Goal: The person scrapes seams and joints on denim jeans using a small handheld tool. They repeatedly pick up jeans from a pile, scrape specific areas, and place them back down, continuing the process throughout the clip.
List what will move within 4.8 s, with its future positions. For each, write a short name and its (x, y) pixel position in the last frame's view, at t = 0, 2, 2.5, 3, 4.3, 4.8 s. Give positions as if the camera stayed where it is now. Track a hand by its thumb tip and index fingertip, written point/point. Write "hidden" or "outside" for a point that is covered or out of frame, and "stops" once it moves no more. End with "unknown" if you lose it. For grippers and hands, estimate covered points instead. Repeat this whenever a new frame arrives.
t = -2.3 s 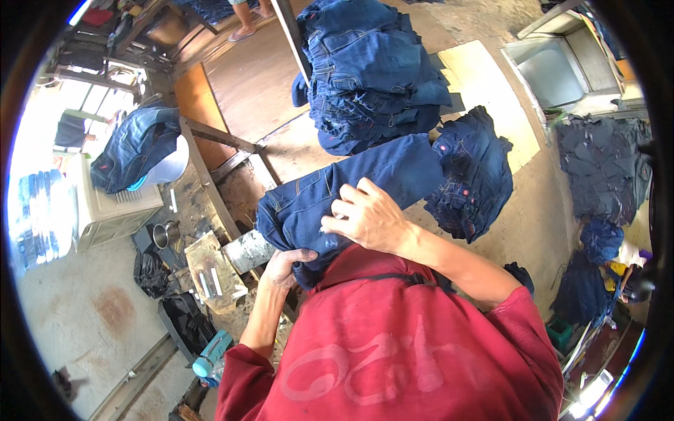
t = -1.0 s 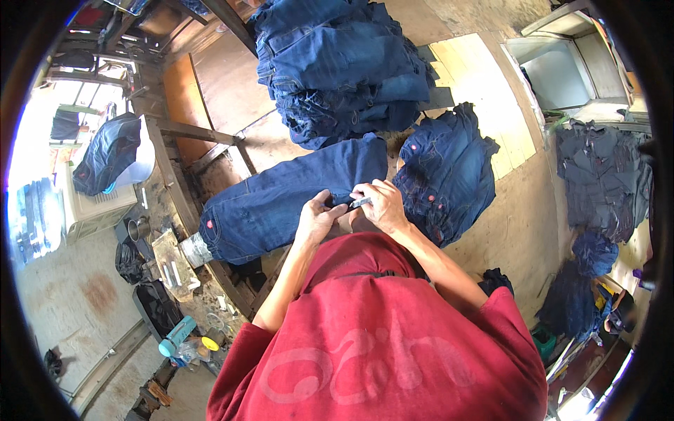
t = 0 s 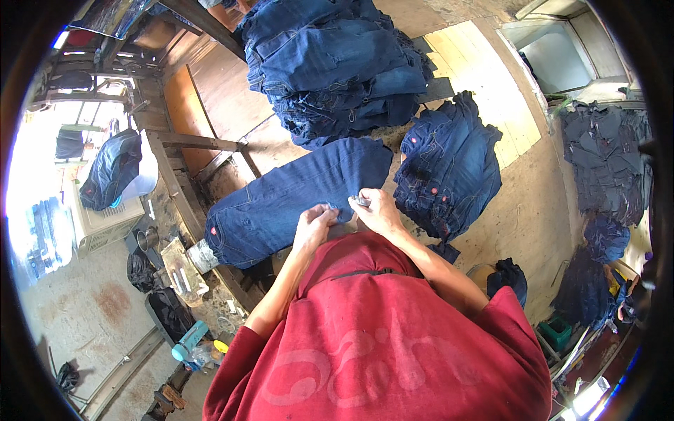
small handheld scraping tool: (361, 201) (433, 150) (418, 222) (323, 222) (288, 202) (291, 201)
blue denim jeans: (298, 198) (311, 191) (324, 179) (311, 176) (288, 192) (288, 192)
left hand: (330, 210)/(331, 218) (234, 212)/(210, 213) (361, 214)/(360, 205) (248, 181)/(262, 175) (309, 148)/(299, 152) (306, 140)/(296, 152)
right hand: (350, 199)/(365, 209) (410, 144)/(419, 152) (402, 211)/(405, 220) (316, 233)/(329, 214) (290, 208)/(287, 201) (291, 209)/(288, 201)

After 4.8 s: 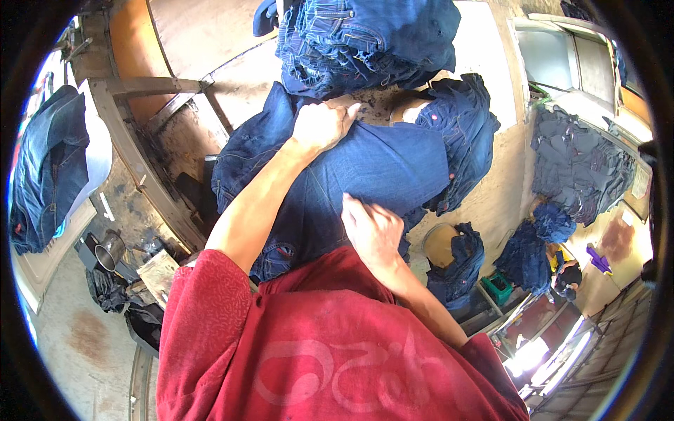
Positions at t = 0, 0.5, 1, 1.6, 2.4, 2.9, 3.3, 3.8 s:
small handheld scraping tool: (348, 198) (353, 212) (345, 185) (353, 201) (354, 196) (358, 201) (369, 207) (360, 189)
left hand: (358, 111)/(336, 121) (358, 109)/(338, 119) (359, 108)/(338, 121) (358, 112)/(336, 123) (357, 110)/(336, 122) (356, 110)/(336, 123) (360, 117)/(340, 120) (322, 209)/(316, 202)
right hand: (346, 208)/(346, 199) (350, 212)/(357, 206) (346, 194)/(348, 194) (355, 208)/(356, 209) (355, 202)/(357, 207) (355, 204)/(360, 209) (364, 212)/(368, 205) (358, 184)/(365, 182)

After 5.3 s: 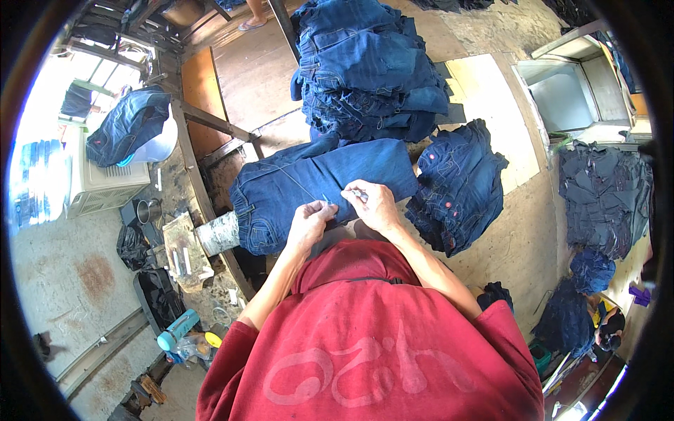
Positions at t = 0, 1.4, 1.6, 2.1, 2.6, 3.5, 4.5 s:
small handheld scraping tool: (358, 194) (339, 201) (342, 198) (357, 173) hidden hidden (503, 207)
blue denim jeans: (314, 187) (324, 179) (324, 180) (319, 185) (314, 197) (415, 11) (366, 60)
blue denim jeans: (460, 174) (460, 174) (460, 174) (460, 174) (460, 174) (460, 174) (477, 191)
left hand: (327, 207)/(329, 214) (310, 235)/(322, 191) (310, 236)/(322, 192) (316, 237)/(320, 194) (241, 167)/(241, 174) outside (472, 208)/(463, 218)
right hand: (343, 194)/(348, 192) (338, 201)/(346, 204) (341, 199)/(350, 200) (356, 176)/(364, 179) (420, 170)/(423, 187) (585, 117)/(584, 131) (486, 210)/(501, 208)

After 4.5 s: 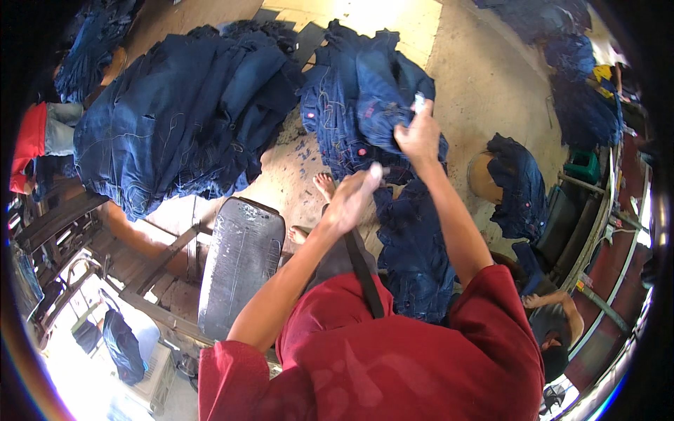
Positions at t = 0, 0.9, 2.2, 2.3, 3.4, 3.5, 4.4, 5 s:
small handheld scraping tool: (418, 103) (291, 286) (374, 71) (386, 46) (205, 73) (257, 78) (234, 243) (240, 241)
blue denim jeans: (384, 100) (261, 214) (286, 191) (285, 190) (281, 211) (270, 243) (270, 263) (275, 261)
left hand: (368, 168)/(376, 173) (220, 263)/(230, 246) (268, 246)/(242, 228) (298, 220)/(280, 197) (258, 275)/(224, 265) (251, 298)/(219, 288) (226, 191)/(217, 188) (230, 191)/(219, 184)
right hand: (402, 125)/(418, 107) (296, 292)/(288, 275) (337, 61)/(345, 66) (342, 37)/(353, 41) (194, 112)/(199, 89) (234, 111)/(251, 89) (241, 249)/(236, 246) (248, 247)/(245, 246)

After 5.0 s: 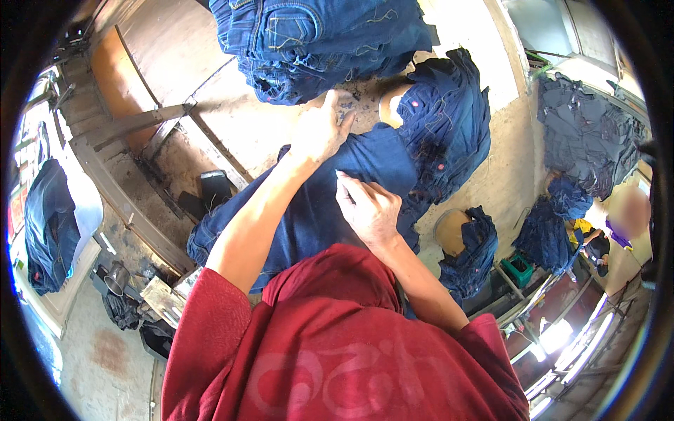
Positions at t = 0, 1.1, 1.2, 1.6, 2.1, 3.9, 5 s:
small handheld scraping tool: (339, 175) (349, 181) (351, 187) (353, 185) hidden (277, 214) (284, 216)
blue denim jeans: (314, 205) (315, 202) (316, 203) (318, 202) (309, 201) (294, 211) (300, 209)
left hand: (352, 115)/(343, 98) (354, 114)/(343, 96) (354, 114)/(344, 96) (353, 113)/(343, 96) (275, 162)/(259, 161) (274, 200)/(266, 189) (275, 195)/(263, 190)
right hand: (345, 186)/(344, 184) (354, 188)/(356, 193) (355, 194)/(357, 198) (353, 189)/(359, 199) (424, 173)/(421, 190) (277, 227)/(278, 223) (283, 224)/(286, 221)

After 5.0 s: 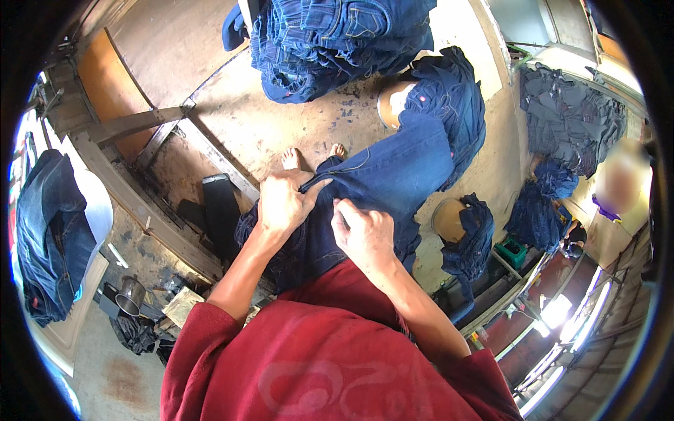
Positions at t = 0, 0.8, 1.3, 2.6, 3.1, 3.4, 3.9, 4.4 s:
small handheld scraping tool: (337, 203) (339, 211) (340, 208) (343, 205) (409, 208) (427, 220) (405, 247) (399, 255)
blue denim jeans: (353, 195) (353, 194) (352, 196) (355, 193) (343, 197) (348, 205) (365, 219) (360, 219)
left hand: (325, 183)/(311, 178) (324, 178)/(308, 178) (325, 178)/(306, 180) (324, 177)/(304, 173) (294, 262)/(278, 268) (299, 264)/(307, 247) (319, 268)/(325, 253) (307, 266)/(317, 251)
right hand: (336, 211)/(339, 208) (339, 219)/(341, 220) (339, 217)/(341, 215) (346, 211)/(348, 207) (406, 213)/(403, 207) (427, 222)/(425, 214) (405, 249)/(404, 243) (401, 257)/(399, 250)

